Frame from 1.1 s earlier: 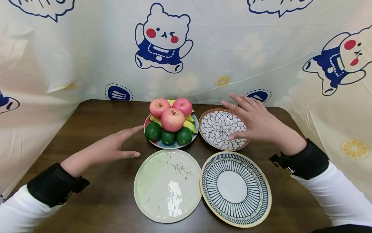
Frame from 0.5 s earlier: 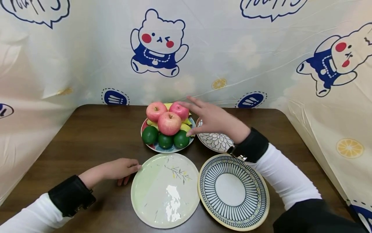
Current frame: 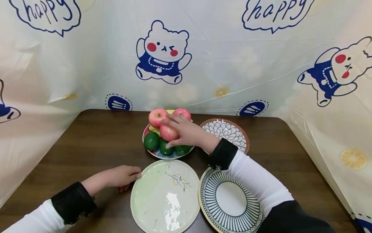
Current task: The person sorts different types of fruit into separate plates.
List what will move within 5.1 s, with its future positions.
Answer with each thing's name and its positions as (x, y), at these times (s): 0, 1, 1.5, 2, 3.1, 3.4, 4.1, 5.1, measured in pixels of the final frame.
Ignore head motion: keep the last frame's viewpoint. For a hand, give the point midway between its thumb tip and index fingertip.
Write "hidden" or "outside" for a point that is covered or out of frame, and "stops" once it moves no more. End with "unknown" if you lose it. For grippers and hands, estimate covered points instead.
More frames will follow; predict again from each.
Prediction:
red apple: (169, 131) (171, 130) (169, 128) (157, 156) (145, 192) stops
right hand: (162, 134) (163, 132) (162, 131) (150, 164) (138, 200) (139, 193) (174, 102) (170, 118)

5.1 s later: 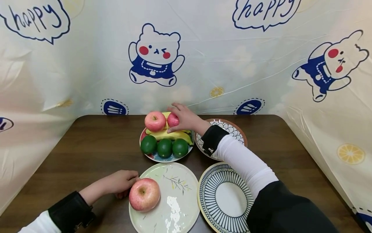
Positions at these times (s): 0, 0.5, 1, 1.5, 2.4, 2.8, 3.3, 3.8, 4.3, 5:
red apple: (176, 120) (176, 121) (177, 120) (178, 119) (178, 114) (175, 112) (173, 121) (170, 141) (172, 165) (171, 179)
right hand: (165, 121) (167, 124) (169, 123) (170, 120) (170, 115) (167, 114) (164, 123) (161, 148) (164, 173) (163, 188)

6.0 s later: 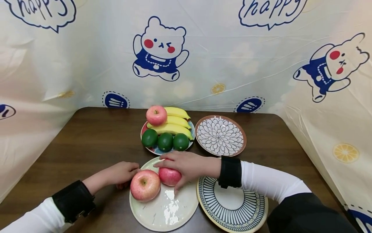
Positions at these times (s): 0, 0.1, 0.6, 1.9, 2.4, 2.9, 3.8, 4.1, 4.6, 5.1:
red apple: (156, 115) (156, 115) (156, 115) (155, 117) (155, 117) (162, 116) (184, 111) (190, 121) (192, 132) (177, 198)
right hand: (162, 181) (162, 178) (150, 112) (147, 120) (147, 118) (155, 117) (178, 111) (184, 123) (185, 138) (170, 210)

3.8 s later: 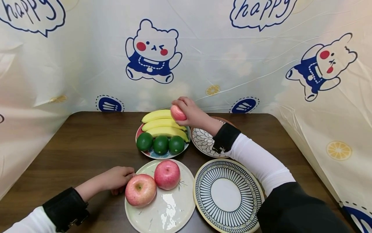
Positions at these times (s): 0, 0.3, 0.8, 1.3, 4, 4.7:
red apple: (179, 113) (185, 123) (187, 134) (173, 201) (168, 206) (168, 206)
right hand: (172, 113) (178, 125) (179, 141) (165, 214) (248, 177) (247, 178)

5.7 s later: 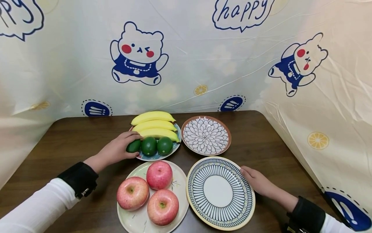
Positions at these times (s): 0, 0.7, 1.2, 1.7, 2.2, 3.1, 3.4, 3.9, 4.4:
green lime: (134, 146) (131, 137) (152, 116) (205, 148) (209, 185) (203, 192) stops
left hand: (137, 147) (134, 139) (159, 121) (210, 157) (212, 195) (205, 206) (203, 204) (178, 146) (149, 149)

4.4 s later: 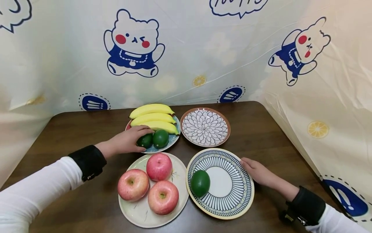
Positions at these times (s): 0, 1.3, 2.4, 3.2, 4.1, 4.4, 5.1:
green lime: (145, 140) (145, 140) (168, 123) (225, 174) (219, 176) stops
left hand: (148, 142) (149, 140) (173, 125) (230, 184) (226, 183) (224, 176) (164, 137)

